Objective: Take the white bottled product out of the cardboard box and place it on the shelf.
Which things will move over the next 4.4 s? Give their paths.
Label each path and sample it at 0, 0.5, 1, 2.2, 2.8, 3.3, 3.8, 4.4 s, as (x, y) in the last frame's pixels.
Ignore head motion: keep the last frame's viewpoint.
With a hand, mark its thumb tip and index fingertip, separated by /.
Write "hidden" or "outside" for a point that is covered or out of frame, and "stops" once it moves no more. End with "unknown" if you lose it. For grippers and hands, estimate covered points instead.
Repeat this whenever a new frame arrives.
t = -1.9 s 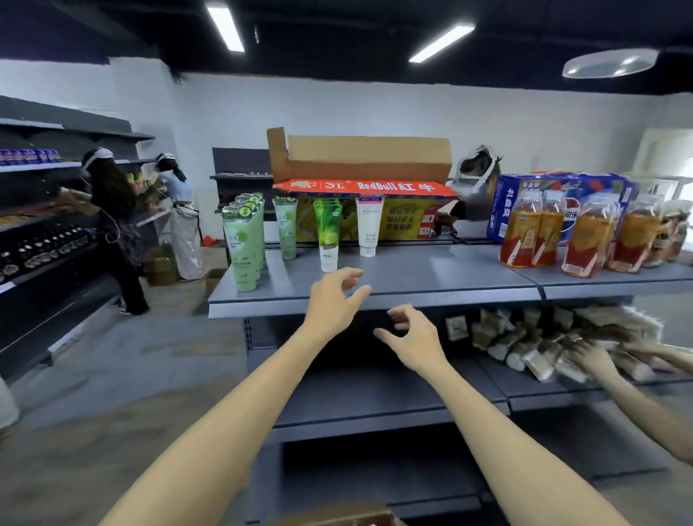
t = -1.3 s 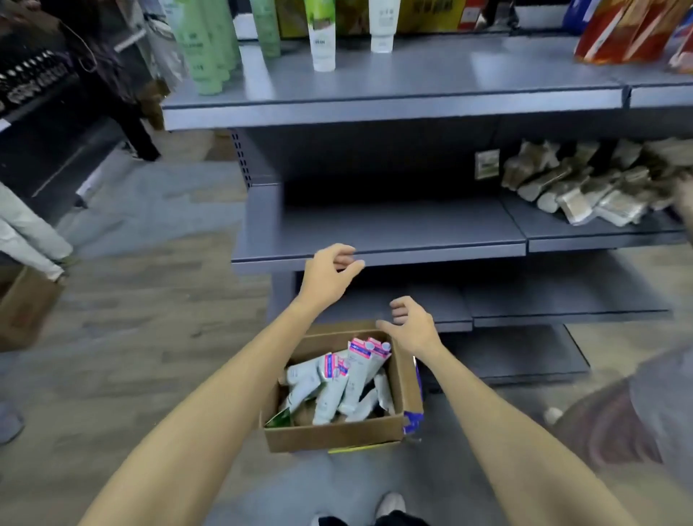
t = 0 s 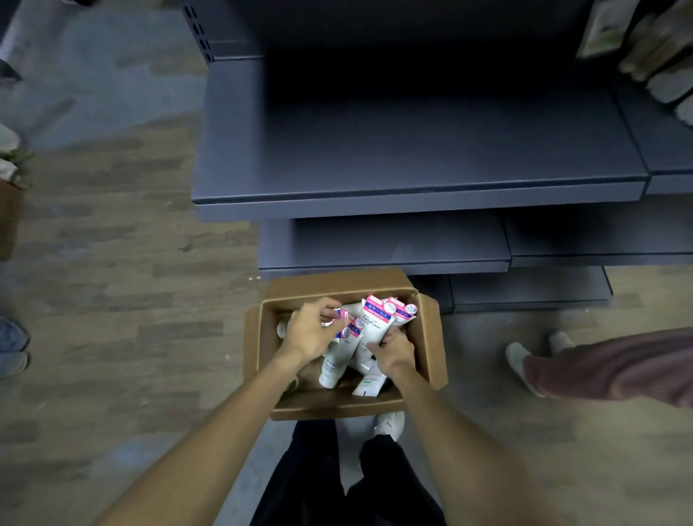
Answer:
white facial wash tube with pink top: (372, 329) (376, 323) (395, 310) (493, 227) outside hidden hidden outside
left hand: (346, 320)/(340, 306) (349, 319)/(344, 304) (387, 307)/(387, 298) (472, 203)/(477, 182) outside unknown
right hand: (367, 345)/(378, 339) (372, 341)/(384, 334) (393, 330)/(396, 314) (445, 265)/(461, 233) (620, 11)/outside outside outside outside

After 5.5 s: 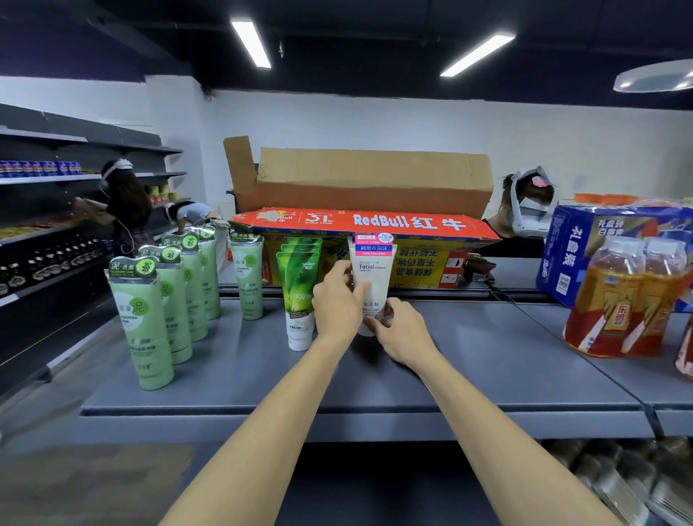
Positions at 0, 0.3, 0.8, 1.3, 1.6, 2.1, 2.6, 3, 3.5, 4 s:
left hand: (365, 281)/(357, 267) (364, 280)/(357, 266) (368, 285)/(359, 272) (367, 283)/(354, 262) (366, 308)/(351, 281) (355, 329)/(339, 300) (348, 397)/(337, 369) (342, 473)/(336, 446) outside outside
right hand: (363, 315)/(375, 306) (363, 315)/(374, 304) (367, 323)/(373, 317) (367, 339)/(393, 316) (367, 356)/(389, 326) (349, 404)/(367, 366) (314, 506)/(327, 483) outside outside outside

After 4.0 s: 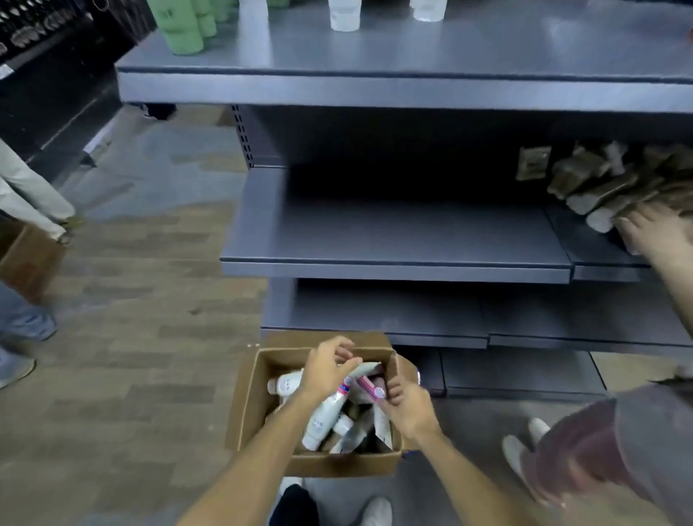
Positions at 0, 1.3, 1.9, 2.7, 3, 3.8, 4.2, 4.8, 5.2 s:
white facial wash tube with pink top: (371, 392) (363, 368) (372, 322) (459, 134) (512, 21) outside outside outside outside
left hand: (360, 362)/(353, 351) (357, 363)/(353, 360) (369, 312)/(364, 306) (456, 142)/(449, 114) (517, 29)/outside outside outside outside outside
right hand: (376, 401)/(385, 398) (365, 400)/(372, 387) (359, 353)/(373, 332) (432, 192)/(451, 155) (471, 103)/(496, 57) (463, 23)/(489, 5) (449, 6)/outside outside outside

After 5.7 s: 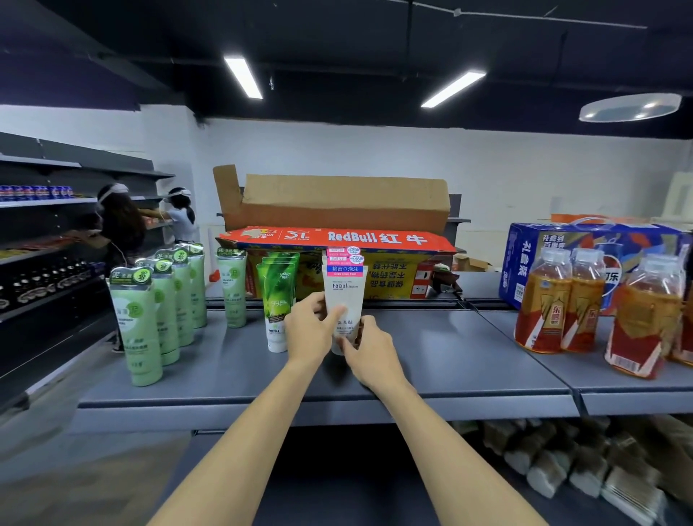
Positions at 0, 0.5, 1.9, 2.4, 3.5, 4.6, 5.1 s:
left hand: (341, 307)/(334, 296) (343, 313)/(330, 280) (335, 397)/(326, 367) outside outside outside outside
right hand: (340, 337)/(354, 326) (335, 340)/(369, 315) (332, 467)/(353, 438) outside outside outside outside

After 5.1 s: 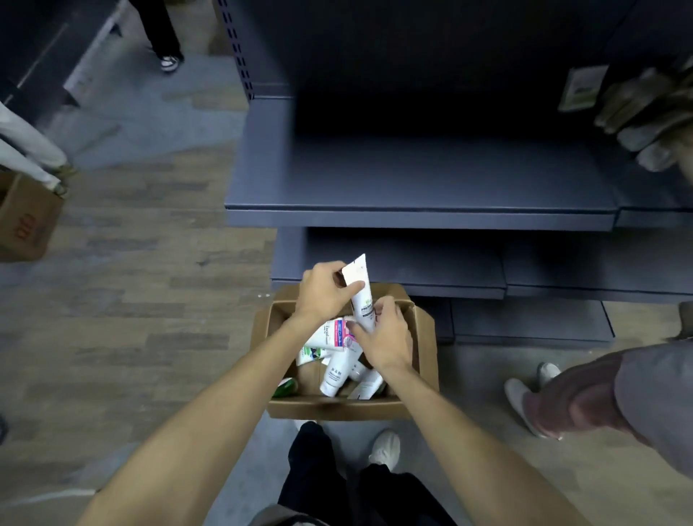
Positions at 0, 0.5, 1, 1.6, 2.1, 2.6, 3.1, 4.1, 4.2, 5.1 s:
green and white tube: (361, 293) (379, 224) (391, 128) outside outside outside outside outside outside outside
left hand: (361, 284)/(350, 284) (388, 236)/(391, 212) (442, 90)/(427, 76) outside outside outside outside outside outside outside
right hand: (351, 322)/(372, 314) (382, 259)/(387, 241) (405, 163)/(419, 144) outside outside outside outside outside outside outside

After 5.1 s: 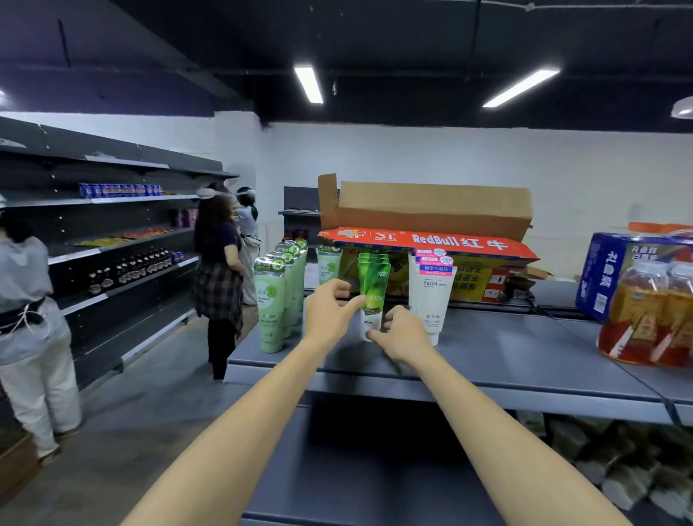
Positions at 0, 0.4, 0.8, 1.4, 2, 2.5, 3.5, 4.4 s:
green and white tube: hidden hidden hidden outside hidden hidden outside (334, 483)
left hand: (363, 296)/(349, 288) (383, 312)/(369, 303) (396, 361)/(390, 357) outside outside outside outside (350, 452)/(348, 441)
right hand: (365, 333)/(386, 323) (383, 351)/(402, 333) (400, 392)/(413, 377) outside outside outside outside (347, 505)/(358, 479)

